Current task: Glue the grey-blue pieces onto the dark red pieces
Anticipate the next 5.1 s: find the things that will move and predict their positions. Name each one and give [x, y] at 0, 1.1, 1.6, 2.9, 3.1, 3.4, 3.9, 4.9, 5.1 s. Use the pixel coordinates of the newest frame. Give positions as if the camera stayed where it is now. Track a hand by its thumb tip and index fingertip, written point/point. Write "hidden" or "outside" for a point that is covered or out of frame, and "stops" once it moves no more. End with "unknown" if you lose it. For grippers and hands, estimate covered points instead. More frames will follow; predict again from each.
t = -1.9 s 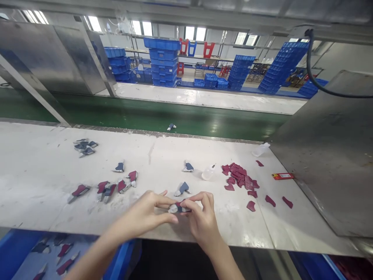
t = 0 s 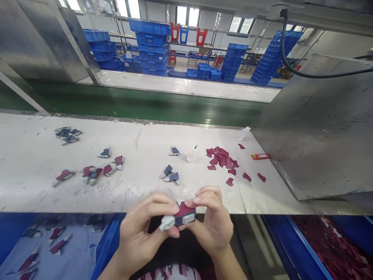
grey-blue piece with dark red panel: [181, 215] [161, 222] [124, 196] [85, 187] stops
grey-blue piece with dark red panel: [119, 161] [119, 161] [119, 161] [111, 167] [100, 179] [105, 187] [119, 192] [138, 193] [111, 190]
left hand: [178, 224]/[179, 212] [155, 225]/[161, 218] [114, 203]/[123, 194] [81, 192]/[84, 183] [91, 200]/[86, 185] [104, 203]/[92, 191] [112, 208]/[107, 197] [131, 201]/[134, 192] [101, 203]/[102, 192]
right hand: [178, 214]/[188, 206] [165, 225]/[166, 217] [122, 198]/[124, 191] [107, 162]/[106, 161] [99, 173]/[95, 170] [102, 185]/[97, 178] [113, 188]/[108, 187] [136, 186]/[137, 186] [112, 181]/[109, 188]

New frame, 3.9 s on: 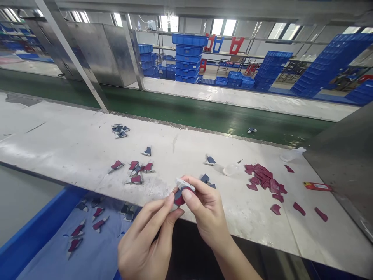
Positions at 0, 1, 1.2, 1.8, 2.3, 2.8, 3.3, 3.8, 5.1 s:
grey-blue piece with dark red panel: [182, 194] [177, 194] [154, 185] [155, 175] stops
grey-blue piece: [252, 131] [252, 131] [252, 131] [252, 131] [252, 131] [268, 110] [212, 195] [215, 200] [215, 200]
clear plastic glue bottle: [231, 169] [231, 169] [231, 169] [231, 169] [231, 169] [250, 189] [254, 212] [238, 220] [240, 218]
left hand: [173, 208]/[176, 197] [172, 201]/[175, 194] [146, 196]/[148, 186] [131, 183]/[127, 171] [208, 124]/[204, 123] [224, 123]/[220, 122] [193, 196]/[194, 192] [203, 202]/[205, 199] [204, 203]/[206, 199]
right hand: [183, 190]/[175, 187] [178, 188]/[176, 187] [157, 178]/[153, 184] [221, 188]/[219, 179] [221, 174]/[224, 160] [237, 179]/[258, 176] [245, 204]/[246, 194] [229, 212]/[229, 202] [232, 209]/[231, 201]

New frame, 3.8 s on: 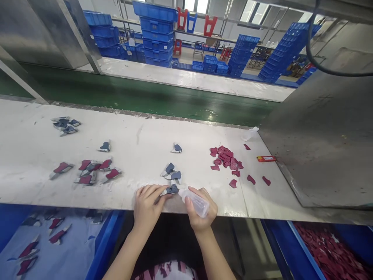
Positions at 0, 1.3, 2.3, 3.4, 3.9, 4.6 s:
clear plastic glue bottle: [196, 203] [199, 200] [194, 200] [202, 194] [192, 196] [200, 176]
right hand: [187, 198]/[188, 188] [191, 194]/[190, 187] [187, 195]/[185, 190] [198, 189]/[194, 185] [184, 193]/[184, 188] [193, 176]/[202, 171]

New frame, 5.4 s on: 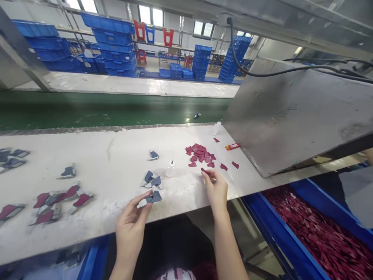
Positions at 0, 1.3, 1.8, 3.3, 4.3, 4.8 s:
grey-blue piece: [153, 198] [158, 204] [162, 207] [141, 218] [87, 182] [87, 182]
grey-blue piece: [197, 115] [197, 115] [197, 115] [197, 115] [197, 115] [130, 115]
flat dark red piece: [203, 171] [161, 205] [166, 209] [147, 211] [87, 182] [87, 182]
left hand: [151, 200]/[149, 194] [162, 210]/[159, 199] [165, 212]/[162, 201] [145, 213]/[150, 208] [86, 175]/[95, 174] [133, 119]/[129, 116]
right hand: [204, 170]/[203, 172] [168, 205]/[168, 209] [172, 205]/[165, 192] [157, 217]/[154, 211] [173, 187]/[170, 180] [167, 183]/[165, 173]

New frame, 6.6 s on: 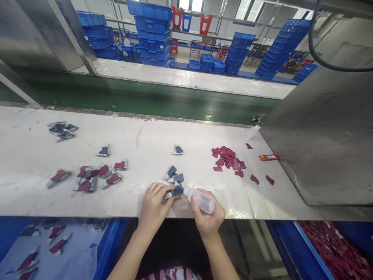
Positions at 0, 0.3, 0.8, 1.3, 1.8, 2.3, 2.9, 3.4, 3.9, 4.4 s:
grey-blue piece: [176, 191] [176, 191] [176, 191] [176, 191] [175, 192] [175, 191] [176, 191] [178, 192] [170, 191] [188, 197]
clear plastic glue bottle: [203, 201] [201, 201] [205, 202] [206, 203] [200, 201] [197, 198] [205, 198] [194, 165] stops
flat dark red piece: hidden hidden hidden hidden hidden hidden hidden hidden [224, 167] [191, 202]
left hand: [175, 194]/[175, 190] [175, 194]/[175, 190] [176, 195]/[174, 190] [176, 194]/[174, 190] [176, 194]/[175, 190] [175, 195]/[175, 190] [176, 194]/[175, 190] [177, 194]/[173, 189] [168, 189]/[161, 181] [183, 202]/[182, 188]
right hand: [194, 197]/[197, 192] [193, 197]/[196, 192] [198, 197]/[199, 194] [198, 198]/[198, 195] [192, 197]/[192, 195] [189, 195]/[190, 191] [199, 193]/[198, 191] [189, 167]/[202, 162] [218, 164]/[218, 166] [196, 201]/[195, 201]

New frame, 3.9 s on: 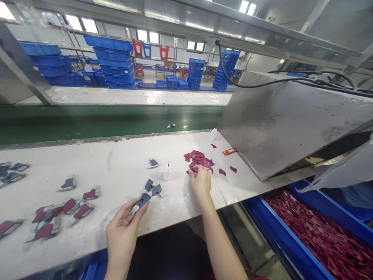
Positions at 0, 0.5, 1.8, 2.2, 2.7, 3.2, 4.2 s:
grey-blue piece: [143, 201] [163, 202] [165, 211] [165, 209] [163, 208] [150, 200] hidden
grey-blue piece: [171, 125] [171, 125] [171, 125] [171, 125] [171, 125] [171, 125] [124, 131]
flat dark red piece: [196, 169] [167, 207] [168, 214] [169, 212] hidden hidden hidden
left hand: [146, 203]/[139, 198] [162, 210]/[160, 198] [161, 217]/[154, 194] [162, 215]/[154, 194] [161, 212]/[155, 193] [148, 204]/[143, 189] [125, 135]/[125, 133]
right hand: [191, 168]/[192, 170] [171, 204]/[171, 205] [172, 207]/[163, 201] [172, 207]/[163, 199] [170, 207]/[163, 192] [156, 199]/[148, 188] unknown

